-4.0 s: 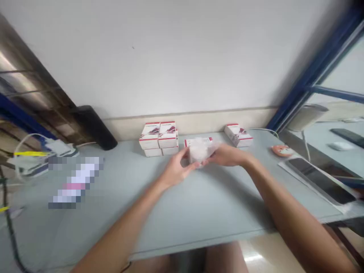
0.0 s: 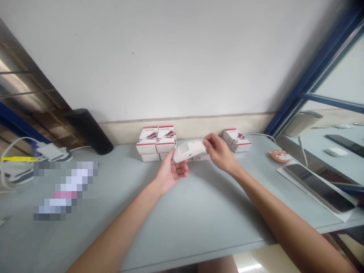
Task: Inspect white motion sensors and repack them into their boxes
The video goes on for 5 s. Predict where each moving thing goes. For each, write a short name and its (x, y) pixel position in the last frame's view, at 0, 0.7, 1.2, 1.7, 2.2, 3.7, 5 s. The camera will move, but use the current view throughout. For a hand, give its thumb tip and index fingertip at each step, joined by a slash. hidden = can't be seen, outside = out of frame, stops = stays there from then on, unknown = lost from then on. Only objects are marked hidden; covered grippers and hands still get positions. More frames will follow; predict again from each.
white motion sensor in clear bag: (189, 151) (187, 152) (213, 142) (207, 137) (197, 133) hidden hidden
white and red sensor box: (200, 156) (200, 156) (200, 155) (196, 159) (189, 151) (199, 164) (152, 133)
left hand: (176, 149)/(186, 161) (168, 141)/(176, 151) (181, 166)/(189, 159) (196, 174)/(194, 151) (189, 162)/(186, 144) (198, 165)/(191, 149) (163, 142)/(142, 131)
right hand: (204, 141)/(206, 146) (199, 170)/(189, 136) (214, 151)/(214, 133) (210, 148)/(213, 132) (208, 135)/(206, 134) (201, 148)/(197, 147) (201, 148)/(193, 137)

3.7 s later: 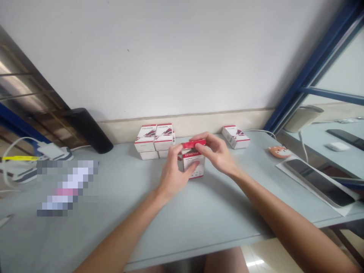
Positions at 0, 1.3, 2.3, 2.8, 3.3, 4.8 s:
white and red sensor box: (194, 160) (149, 131) (145, 129) stops
white and red sensor box: (235, 137) (235, 137) (207, 137) (184, 155) (195, 160) (179, 150)
left hand: (196, 162)/(188, 146) (160, 140)/(139, 129) (165, 148)/(152, 142) (190, 161)/(177, 142) (188, 167)/(201, 163) (187, 162)/(182, 162)
right hand: (197, 145)/(194, 144) (198, 145)/(189, 134) (214, 134)/(210, 133) (192, 154)/(189, 143) (201, 136)/(199, 150) (214, 130)/(215, 132)

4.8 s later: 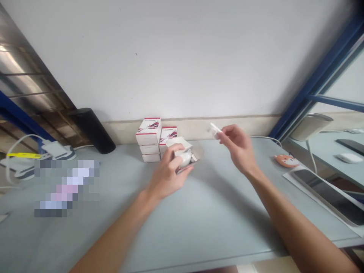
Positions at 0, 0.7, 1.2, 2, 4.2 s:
white and red sensor box: (182, 154) (185, 156) (183, 153) (189, 155) (193, 140)
small white mounting bracket packet: (214, 130) (198, 157) (203, 157) (208, 158) (208, 158)
left hand: (190, 167)/(184, 166) (189, 168)/(191, 167) (187, 165)/(186, 164) (191, 165)/(187, 170) (197, 136)/(203, 125)
right hand: (219, 135)/(219, 138) (200, 166)/(196, 162) (205, 159)/(195, 159) (213, 144)/(208, 145) unknown

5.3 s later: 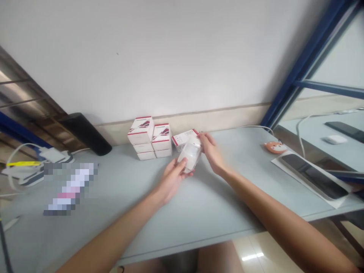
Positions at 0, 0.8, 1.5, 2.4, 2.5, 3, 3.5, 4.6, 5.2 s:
white motion sensor with antenna: (189, 156) (191, 165) (182, 164) (185, 169) (186, 167) (189, 170) (190, 174) stops
clear plastic sensor bag: (191, 154) (196, 148) (215, 137) stops
left hand: (187, 159)/(189, 157) (186, 161)/(195, 161) (176, 161)/(180, 152) (180, 160)/(188, 158) (181, 162)/(189, 160) (184, 162)/(194, 169) (185, 169)/(193, 170) (183, 169)/(192, 169) (182, 170)/(194, 168)
right hand: (199, 136)/(198, 140) (205, 129)/(205, 135) (225, 129)/(225, 124) (203, 133)/(200, 138) (209, 128)/(206, 133) (232, 116)/(231, 122) (239, 115)/(238, 121) (232, 119)/(235, 123) (231, 123)/(233, 125)

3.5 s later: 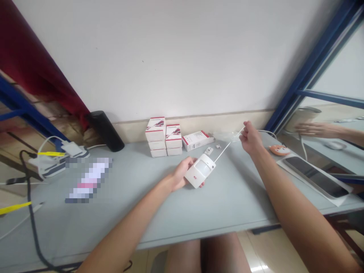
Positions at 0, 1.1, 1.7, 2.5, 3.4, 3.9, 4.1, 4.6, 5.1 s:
white motion sensor with antenna: (200, 171) (198, 171) (199, 171) (194, 163) (186, 160) (189, 159) stops
clear plastic sensor bag: (229, 137) (229, 137) (229, 137) (229, 137) (229, 137) (229, 137) (229, 137) (214, 138) (207, 138)
left hand: (197, 164)/(204, 166) (196, 165)/(203, 165) (195, 165)/(205, 165) (190, 157)/(199, 152) (181, 154)/(192, 152) (185, 154)/(192, 151) (186, 154)/(191, 151) (188, 154)/(193, 148) (189, 156)/(195, 146)
right hand: (247, 118)/(245, 124) (240, 122)/(242, 126) (238, 126)/(240, 127) (230, 126)/(230, 126) (202, 155)/(195, 148) (220, 136)/(229, 127) (224, 137)/(226, 131) (221, 134)/(219, 131) (206, 142)/(204, 142)

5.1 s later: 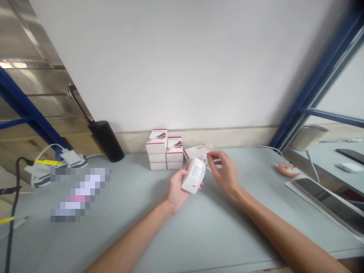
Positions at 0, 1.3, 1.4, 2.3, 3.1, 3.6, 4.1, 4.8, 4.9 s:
white motion sensor with antenna: (194, 176) (189, 171) (193, 170) (188, 170) (196, 166) stops
clear plastic sensor bag: (211, 155) (211, 156) (211, 156) (196, 152) (201, 153) (199, 160) (199, 164) stops
left hand: (191, 171)/(197, 161) (187, 168)/(188, 159) (193, 172)/(192, 163) (186, 160)/(190, 159) (186, 165)/(183, 151) (194, 172)/(194, 161) (199, 175)/(197, 163) (201, 176)/(195, 160) (201, 176)/(197, 161)
right hand: (210, 157)/(208, 157) (204, 164)/(201, 165) (205, 162)/(203, 163) (199, 166)/(200, 167) (200, 165)/(200, 162) (203, 166)/(203, 161) (202, 177)/(199, 172) (198, 179)/(199, 172) (198, 179)/(198, 172)

